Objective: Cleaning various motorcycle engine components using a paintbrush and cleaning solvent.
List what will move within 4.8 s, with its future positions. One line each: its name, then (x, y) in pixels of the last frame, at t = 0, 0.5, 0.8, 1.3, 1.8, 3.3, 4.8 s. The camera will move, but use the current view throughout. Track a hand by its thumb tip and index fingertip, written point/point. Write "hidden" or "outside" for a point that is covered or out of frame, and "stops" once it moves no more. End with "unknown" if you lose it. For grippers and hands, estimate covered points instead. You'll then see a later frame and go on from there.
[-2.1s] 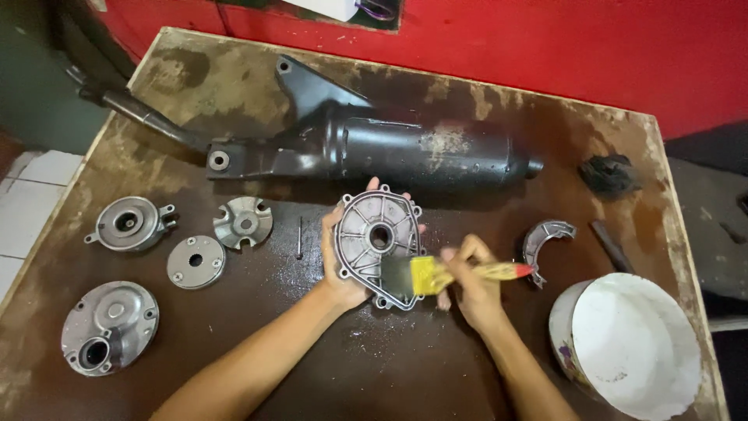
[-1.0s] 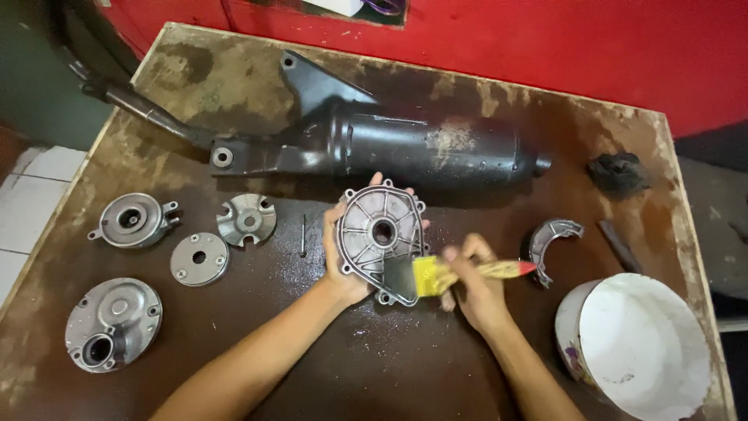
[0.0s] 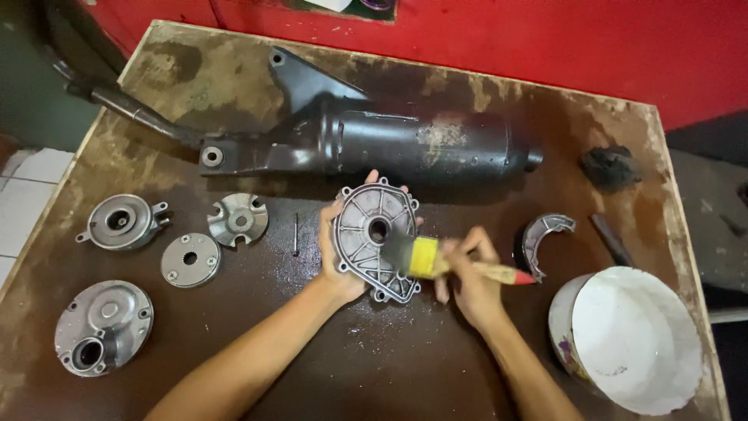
ribbed silver engine cover: (378, 240) (380, 242) (379, 242) (382, 240) (381, 240) (379, 240) (399, 258)
yellow paintbrush with red tip: (453, 263) (464, 255) (456, 266) (466, 258) (468, 252) (460, 260) (447, 261)
left hand: (338, 198)/(379, 171) (339, 200)/(380, 173) (338, 199)/(379, 171) (338, 201)/(382, 173) (341, 200)/(383, 172) (338, 196)/(380, 171) (366, 205)/(414, 188)
right hand: (448, 247)/(460, 254) (460, 241)/(467, 248) (446, 251)/(461, 254) (457, 241)/(470, 249) (463, 233)/(472, 242) (455, 242)/(464, 252) (421, 249)/(430, 259)

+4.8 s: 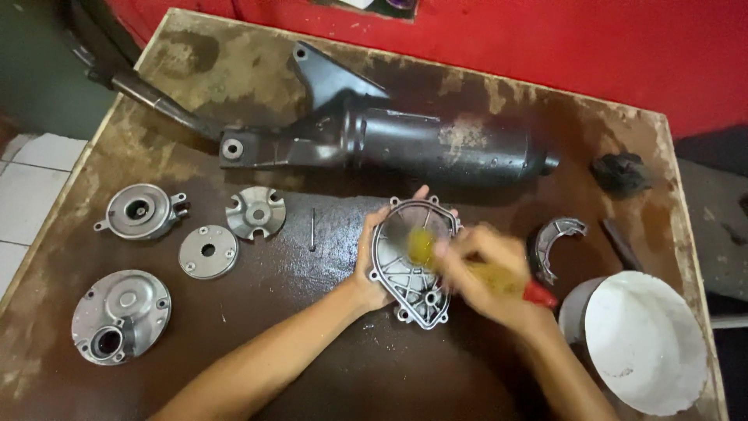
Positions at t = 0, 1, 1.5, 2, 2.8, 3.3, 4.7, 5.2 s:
yellow paintbrush with red tip: (465, 264) (679, 316) (722, 326) (482, 252) (468, 248) (473, 252) (481, 313) (497, 300)
left hand: (386, 206)/(431, 190) (376, 203)/(417, 184) (384, 201)/(422, 184) (376, 203)/(430, 190) (380, 204)/(426, 189) (381, 200)/(425, 185) (371, 197)/(417, 179) (376, 195)/(423, 178)
right hand: (440, 252)/(448, 262) (625, 274)/(645, 299) (675, 305)/(685, 324) (458, 231)/(470, 243) (435, 224)/(457, 239) (449, 230)/(460, 248) (447, 305)/(463, 320) (464, 291)/(476, 307)

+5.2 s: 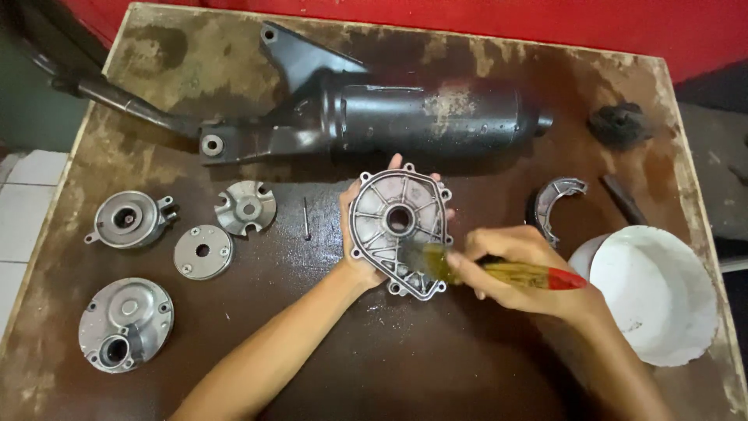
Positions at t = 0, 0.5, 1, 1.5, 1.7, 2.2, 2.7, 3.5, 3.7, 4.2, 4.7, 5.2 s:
ribbed silver engine cover: (400, 230) (399, 237) (403, 238) (409, 240) (412, 240) (403, 230) (400, 230) (391, 229) (396, 231) (399, 235) (404, 245) (409, 256)
yellow paintbrush with red tip: (489, 270) (496, 265) (501, 234) (452, 223) (470, 212) (495, 225) (511, 249) (507, 251) (499, 246) (490, 243) (454, 264) (457, 253)
left hand: (356, 175)/(404, 152) (356, 179)/(407, 158) (357, 180)/(415, 160) (370, 183)/(422, 168) (377, 182)/(429, 178) (356, 179)/(409, 156) (354, 177)/(405, 154) (351, 175)/(393, 155) (355, 178)/(398, 155) (360, 175)/(406, 157) (381, 180)/(433, 172) (397, 188)/(447, 187)
right hand: (454, 264)/(467, 279) (459, 262)/(487, 271) (460, 216)/(485, 233) (422, 200)/(447, 223) (439, 190)/(451, 200) (462, 206)/(477, 225) (476, 229)/(491, 247) (473, 230)/(490, 246) (467, 226)/(483, 243) (461, 218)/(477, 234) (421, 255)/(442, 273) (419, 250)/(432, 256)

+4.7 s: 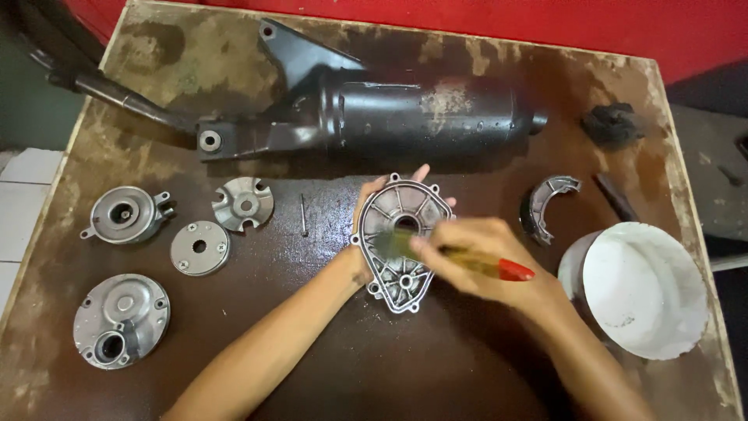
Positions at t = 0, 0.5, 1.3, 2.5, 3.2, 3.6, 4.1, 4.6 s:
ribbed silver engine cover: (402, 240) (408, 250) (404, 243) (385, 229) (385, 226) (392, 229) (380, 223) (378, 219)
yellow paintbrush with red tip: (452, 256) (455, 245) (465, 254) (494, 254) (452, 273) (462, 242) (468, 247) (465, 242)
left hand: (380, 175)/(431, 168) (396, 184)/(445, 182) (384, 175)/(437, 171) (342, 179)/(381, 149) (342, 173)/(384, 144) (350, 178)/(390, 153) (338, 172)/(380, 144) (337, 167)/(380, 140)
right hand: (420, 247)/(441, 266) (418, 242)/(431, 249) (429, 249)/(445, 262) (463, 234)/(473, 251) (415, 263)/(435, 276) (437, 217)/(448, 234) (460, 228)/(471, 240) (457, 223)/(471, 236)

